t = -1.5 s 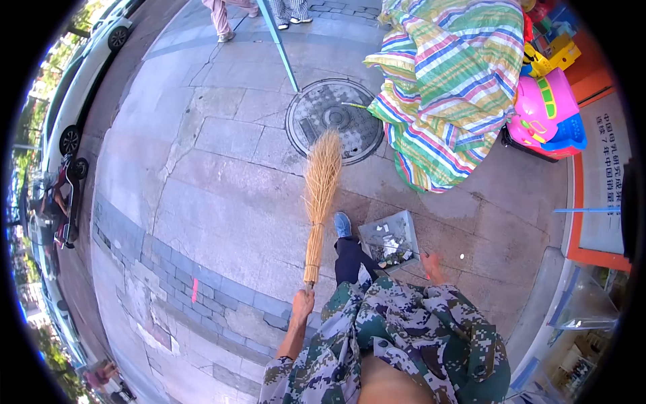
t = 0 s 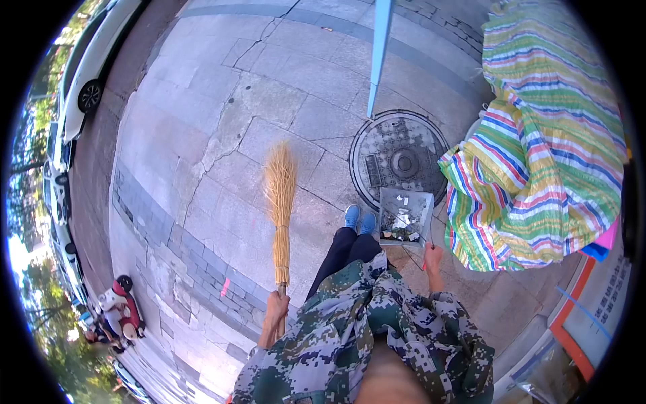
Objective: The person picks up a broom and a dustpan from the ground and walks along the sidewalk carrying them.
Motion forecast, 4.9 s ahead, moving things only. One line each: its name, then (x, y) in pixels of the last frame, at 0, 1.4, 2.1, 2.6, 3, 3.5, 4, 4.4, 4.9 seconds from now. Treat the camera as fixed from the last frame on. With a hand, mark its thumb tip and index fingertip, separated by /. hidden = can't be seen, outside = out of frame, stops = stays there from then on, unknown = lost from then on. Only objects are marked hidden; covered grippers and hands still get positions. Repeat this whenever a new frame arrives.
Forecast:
straw broom: (282, 227) (287, 219) (289, 277) (273, 275) (226, 273) (194, 275) (168, 269) (215, 270) (196, 255)
gray long-handled dustpan: (405, 217) (311, 148) (323, 163) (299, 173) (261, 179) (219, 194) (191, 206) (187, 198) (189, 194)
left hand: (286, 295)/(285, 299) (304, 273)/(303, 272) (341, 329)/(344, 331) (328, 295)/(332, 297) (270, 294)/(273, 295) (229, 288)/(231, 290) (187, 279)/(189, 281) (216, 332)/(218, 333) (213, 287)/(214, 290)
right hand: (428, 243)/(428, 249) (321, 152)/(328, 149) (345, 150)/(348, 145) (315, 140)/(320, 134) (278, 148)/(286, 142) (222, 177)/(228, 170) (191, 195)/(194, 190) (191, 200)/(194, 195) (193, 202)/(195, 200)

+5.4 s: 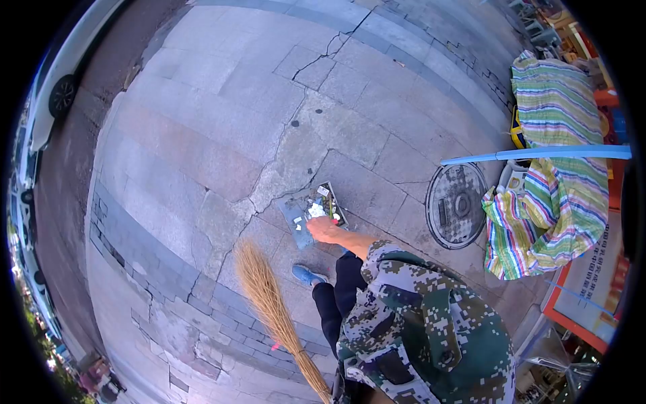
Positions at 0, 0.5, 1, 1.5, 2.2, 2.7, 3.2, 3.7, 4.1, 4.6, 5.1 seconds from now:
straw broom: (287, 333) (252, 209) (300, 144) (318, 99) outside (383, 66) (382, 22) outside outside (427, 19) outside
gray long-handled dustpan: (311, 213) (371, 159) (396, 136) (419, 111) (439, 88) (451, 95) (446, 79) (454, 32) (443, 15) (444, 12) (456, 12)
left hand: (322, 371)/(321, 374) (298, 296)/(296, 299) (293, 212)/(290, 218) (254, 155)/(248, 156) (352, 11)/(350, 11) (320, 22)/(315, 24) (371, 34)/(362, 36) (386, 4)/(385, 4) (406, 1)/(406, 1) (449, 8)/(445, 8) outside
right hand: (314, 230)/(315, 227) (381, 175)/(387, 177) (400, 146)/(405, 148) (431, 121)/(436, 126) (447, 99)/(449, 104) (453, 103)/(456, 108) (467, 92)/(470, 98) (477, 44)/(480, 49) (459, 22)/(460, 24) (453, 18)/(454, 19) (467, 19)/(469, 22)

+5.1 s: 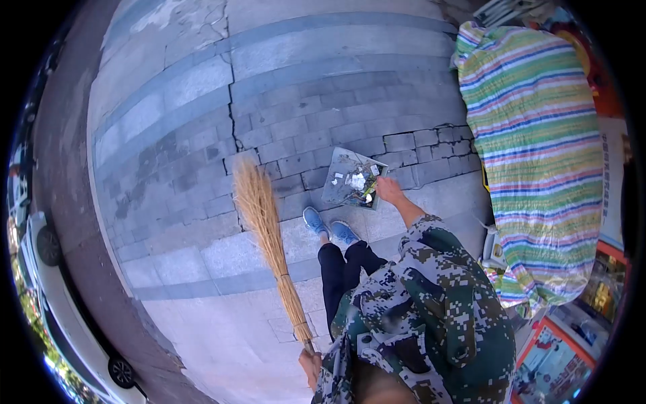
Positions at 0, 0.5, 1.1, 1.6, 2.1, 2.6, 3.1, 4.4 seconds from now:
straw broom: (280, 271) (223, 144) (239, 119) (238, 40) outside outside outside outside
gray long-handled dustpan: (354, 180) (376, 154) (366, 143) (352, 94) (348, 45) outside outside (426, 22)
left hand: (317, 354)/(314, 355) (249, 250)/(246, 251) (236, 205)/(236, 216) (217, 102)/(215, 113) (240, 7)/(236, 17) outside outside outside
right hand: (377, 187)/(381, 183) (398, 176)/(403, 178) (400, 161)/(407, 164) (391, 115)/(396, 124) (372, 53)/(379, 62) (363, 3)/(368, 8) outside/(382, 1) (428, 26)/(430, 32)

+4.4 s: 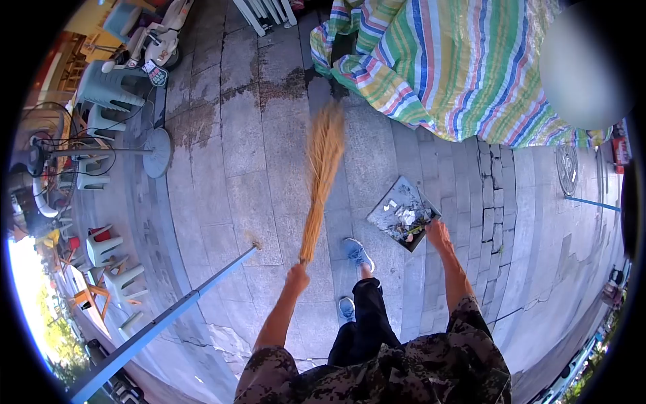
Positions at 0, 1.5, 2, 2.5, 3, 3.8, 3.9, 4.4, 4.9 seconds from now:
straw broom: (317, 202) (239, 72) (268, 139) (289, 241) (280, 208) (311, 320) (317, 314) (359, 319) (381, 332)
gray long-handled dustpan: (404, 213) (356, 129) (372, 133) (377, 161) (386, 178) (393, 178) (391, 176) (407, 207) (358, 226)
left hand: (303, 275)/(301, 272) (242, 104)/(242, 107) (249, 214)/(250, 212) (278, 345)/(273, 346) (300, 296)/(297, 296) outside (338, 398)/(333, 400) (419, 364)/(420, 366) (450, 322)/(455, 319)
right hand: (428, 228)/(433, 226) (393, 142)/(401, 138) (395, 148)/(402, 146) (400, 172)/(404, 172) (395, 186)/(396, 186) (396, 194)/(398, 191) (404, 191)/(407, 189) (432, 187)/(437, 183) (368, 206)/(369, 196)

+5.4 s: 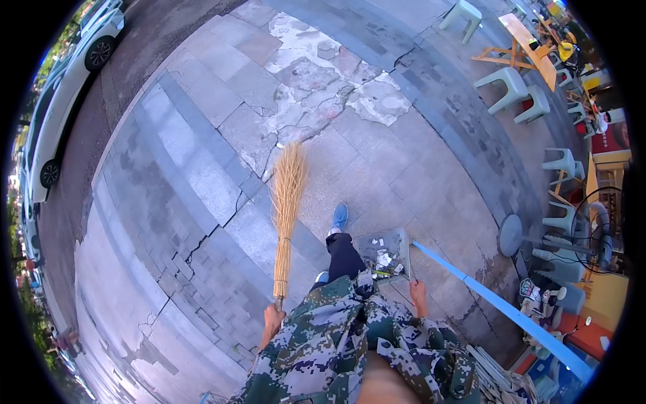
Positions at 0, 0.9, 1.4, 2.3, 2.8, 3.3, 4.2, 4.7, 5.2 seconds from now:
straw broom: (284, 234) (301, 129) (341, 120) (357, 90) (373, 125) (354, 77) outside outside (362, 3)
gray long-handled dustpan: (385, 255) (401, 91) (399, 80) (410, 78) (416, 79) (427, 63) (400, 3) (416, 13) (393, 0)
crumpled white tissue: outside outside outside outside outside outside outside outside (384, 8)
left hand: (281, 312)/(279, 309) (333, 182)/(331, 184) (375, 160)/(375, 164) (367, 129)/(363, 132) (398, 182)/(391, 183) (374, 116)/(369, 119) outside outside outside/(351, 1)
right hand: (412, 283)/(416, 283) (429, 97)/(431, 95) (415, 82)/(417, 81) (421, 80)/(424, 80) (430, 83)/(433, 84) (445, 63)/(450, 67) (423, 2)/(428, 7) (431, 15)/(434, 18) (404, 1)/(407, 3)

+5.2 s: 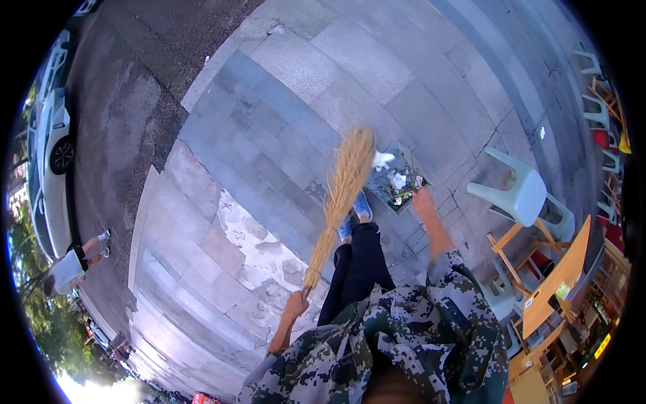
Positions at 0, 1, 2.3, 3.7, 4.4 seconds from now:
straw broom: (331, 227) (294, 221) (244, 185) (174, 138) (272, 170)
gray long-handled dustpan: (397, 177) (367, 145) (283, 78) (351, 73) (401, 81)
crumpled white tissue: (382, 160) (370, 127) (333, 103) (385, 109) (393, 111)
small red and white wrapper: (206, 61) (206, 61) (206, 61) (321, 68) hidden
left hand: (305, 302)/(303, 301) (355, 275)/(354, 275) (232, 293)/(230, 289) (118, 232)/(116, 228) (188, 250)/(185, 246)
right hand: (414, 193)/(419, 193) (403, 132)/(408, 129) (299, 87)/(307, 84) (372, 98)/(377, 92) (387, 97)/(387, 96)

